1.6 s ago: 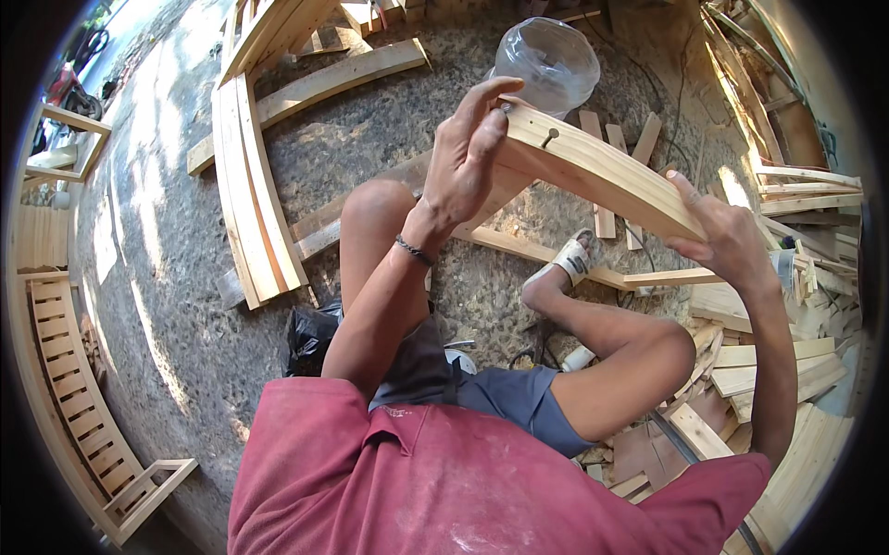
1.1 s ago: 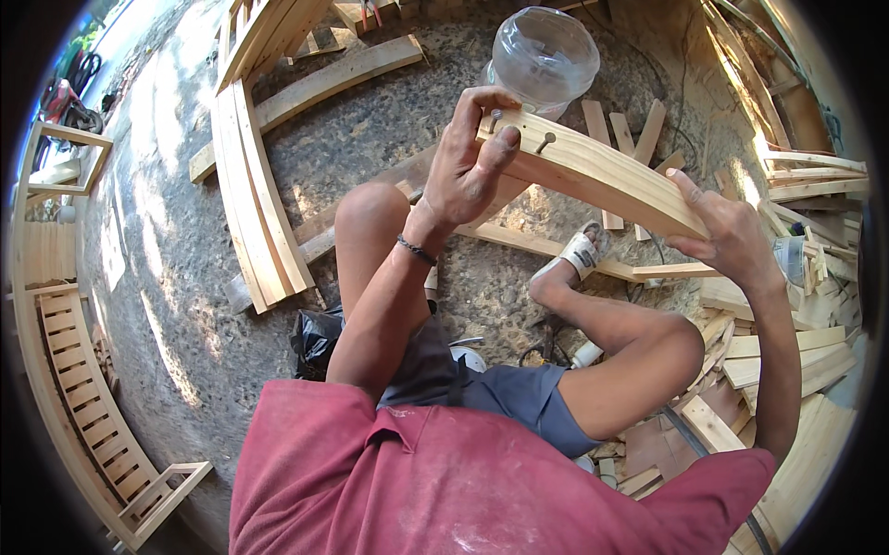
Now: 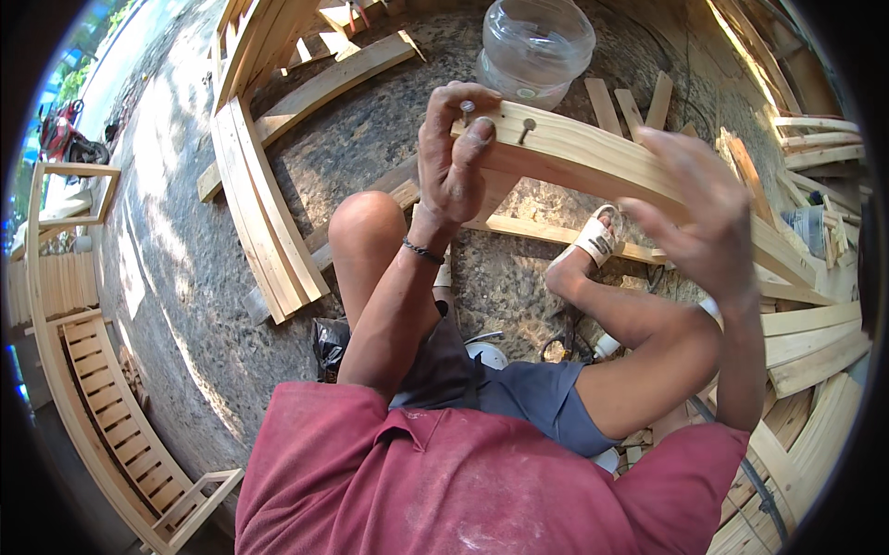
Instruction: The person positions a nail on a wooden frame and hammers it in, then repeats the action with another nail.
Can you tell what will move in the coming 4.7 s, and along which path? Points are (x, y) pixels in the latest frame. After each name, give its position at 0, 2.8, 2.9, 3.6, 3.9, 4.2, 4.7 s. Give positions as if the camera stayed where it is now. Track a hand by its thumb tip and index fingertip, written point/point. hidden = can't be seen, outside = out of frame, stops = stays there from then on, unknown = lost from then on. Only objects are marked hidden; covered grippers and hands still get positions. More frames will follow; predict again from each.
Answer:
wooden frame: (597, 164) (632, 186) (630, 183) (641, 185) (625, 182) (615, 183) (625, 189)
claw hammer with yellow grip: hidden (809, 292) (811, 280) (591, 170) hidden (621, 146) (682, 79)
steel nail: (467, 111) (465, 114) (456, 112) (438, 120) (429, 124) (436, 130) (421, 142)
left hand: (485, 125)/(487, 95) (497, 135)/(496, 109) (497, 136)/(496, 109) (506, 135)/(504, 108) (505, 142)/(497, 110) stops
right hand: (635, 202)/(644, 129) (777, 341)/(763, 318) (779, 331)/(764, 305) (630, 259)/(616, 234) unknown

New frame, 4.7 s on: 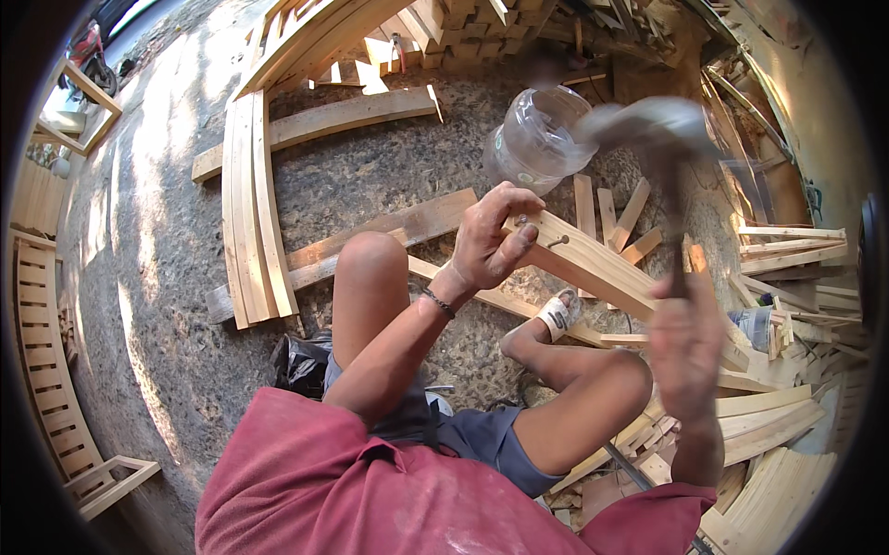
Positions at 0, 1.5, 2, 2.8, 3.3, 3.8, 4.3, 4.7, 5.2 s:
wooden frame: (611, 277) (618, 283) (622, 289) (607, 285) (606, 283) (602, 284) (603, 281) (594, 302) (584, 302)
claw hammer with yellow grip: (674, 215) (834, 320) (844, 328) (634, 232) (702, 214) (760, 220) (673, 220) (689, 254) (676, 266)
left hand: (533, 229)/(533, 203) (498, 218)/(525, 203) (498, 221)/(526, 207) (484, 219)/(512, 209) (477, 212)/(509, 207) (473, 214)/(505, 209) (479, 215)/(506, 205) (494, 235)/(504, 192) (469, 244)/(483, 207)
right hand: (675, 308)/(661, 286) (817, 349)/(780, 304) (814, 335)/(781, 310) (648, 308)/(637, 291) (693, 311)/(678, 300) (723, 319)/(697, 312) (659, 289)/(642, 299) (688, 265)/(657, 265) (675, 280)/(644, 277)

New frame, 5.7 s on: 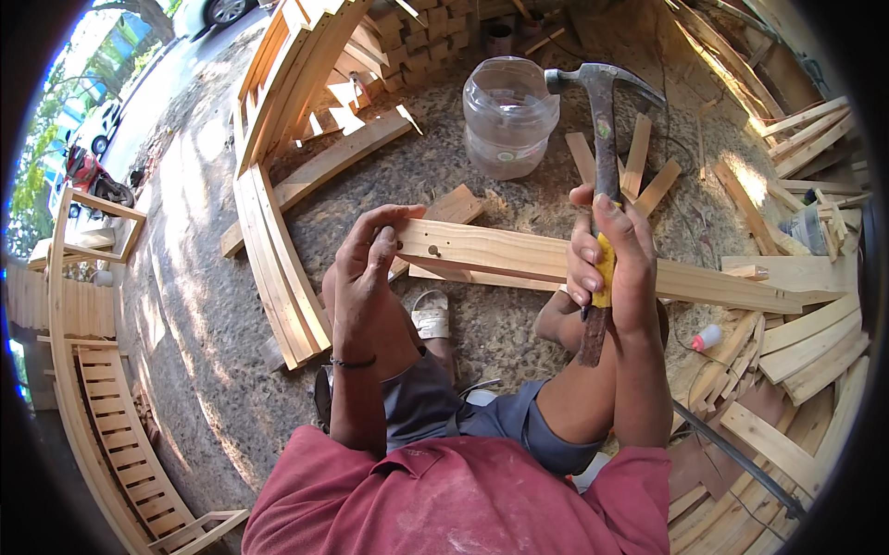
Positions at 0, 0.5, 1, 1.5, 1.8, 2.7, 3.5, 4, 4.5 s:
wooden frame: (542, 258) (535, 257) (531, 254) (528, 256) (529, 257) (529, 254) (525, 255) (524, 256) (513, 271)
claw hammer with yellow grip: (606, 180) (599, 177) (591, 173) (587, 174) (585, 177) (582, 175) (579, 176) (580, 177) (588, 190)
left hand: (392, 234)/(404, 211) (391, 233)/(399, 211) (394, 236)/(396, 230) (395, 248)/(388, 241) (397, 252)/(378, 250) (390, 246)/(377, 243) (380, 251)/(376, 245) (401, 259)/(389, 245) (403, 283)/(395, 260)
right hand: (606, 192)/(578, 200) (600, 197)/(573, 197) (582, 207)/(565, 199) (588, 205)/(565, 197) (589, 207)/(563, 198) (587, 208)/(563, 196) (583, 212)/(561, 197) (586, 213)/(562, 200) (605, 240)/(577, 215)

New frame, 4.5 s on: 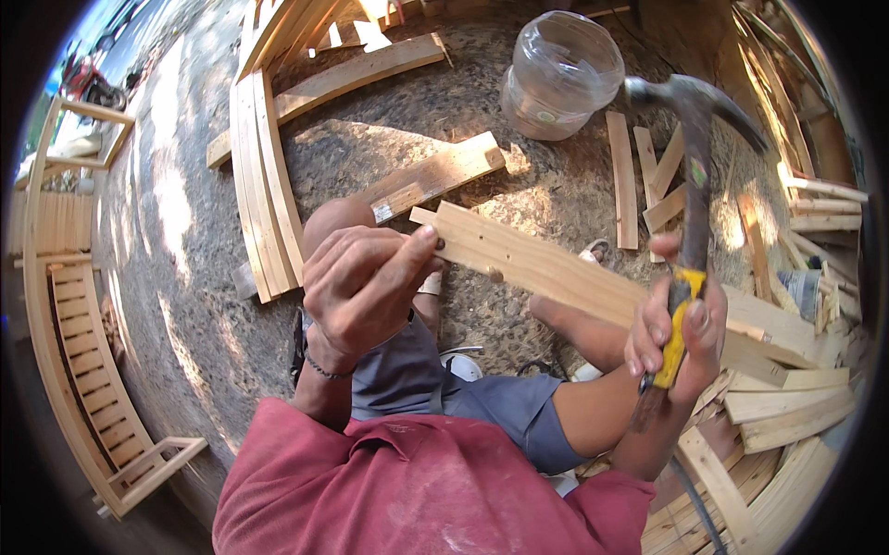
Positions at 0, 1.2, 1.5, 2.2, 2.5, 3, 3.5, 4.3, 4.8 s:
wooden frame: (576, 280) (569, 294) (589, 293) (707, 329) (699, 328) (597, 271) (593, 273) (603, 278) (600, 283)
claw hammer with yellow grip: (694, 222) (694, 233) (684, 233) (673, 180) (682, 198) (693, 207) stops
steel nail: hidden hidden hidden (485, 223) (485, 225) (485, 227) (485, 229) (500, 212) (495, 215)
left hand: (434, 259)/(434, 232) (448, 278)/(451, 259) (479, 299)/(481, 262) (469, 190)/(474, 191) (481, 236)/(485, 230) (461, 236)/(458, 216) (441, 241)/(461, 216) (498, 228)/(494, 210) (487, 223)/(480, 231)
right hand: (704, 296)/(662, 238) (649, 320)/(647, 263) (635, 303)/(633, 244) (649, 246)/(631, 199) (656, 251)/(636, 206) (669, 246)/(653, 206) stops

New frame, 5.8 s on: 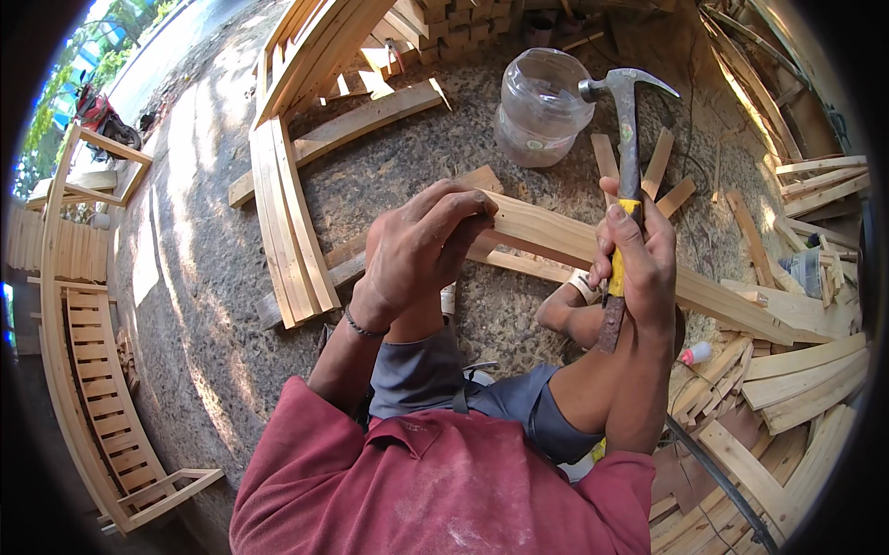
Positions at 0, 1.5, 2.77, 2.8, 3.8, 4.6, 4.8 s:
wooden frame: (572, 241) (571, 238) (584, 120) (584, 121) (575, 178) (579, 188) (581, 195)
claw hammer with yellow grip: (629, 176) (615, 168) (604, 60) (605, 60) (606, 115) (604, 122) (618, 131)
left hand: (485, 223)/(485, 208) (505, 252)/(498, 211) (511, 106)/(518, 115) (512, 107)/(518, 115) (513, 194)/(502, 161) (513, 206)/(497, 159) (513, 212)/(496, 163)
right hand: (618, 205)/(601, 186) (601, 199)/(594, 179) (596, 55)/(588, 70) (595, 55)/(588, 70) (599, 120)/(586, 129) (599, 134)/(587, 135) (616, 149)/(598, 140)

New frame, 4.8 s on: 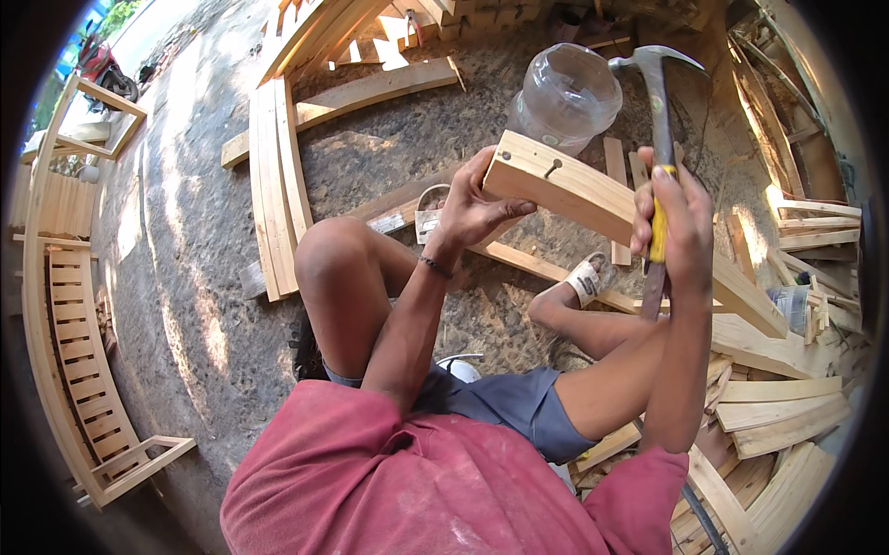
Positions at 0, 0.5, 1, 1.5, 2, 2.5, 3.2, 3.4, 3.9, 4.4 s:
wooden frame: (604, 205) (621, 212) (629, 220) (621, 217) (613, 217) stops
claw hammer with yellow grip: (663, 153) (702, 195) (836, 348) (718, 205) (633, 229) (634, 220) (855, 252) (638, 210) (641, 220) (658, 237)
right hand: (659, 171)/(639, 156) (696, 263)/(677, 248) (831, 334)/(810, 320) (794, 332)/(781, 282) (689, 302)/(689, 286) (659, 274)/(665, 268) (762, 281)/(731, 260) (655, 263)/(657, 267) (640, 269)/(639, 278) (644, 290)/(634, 298)

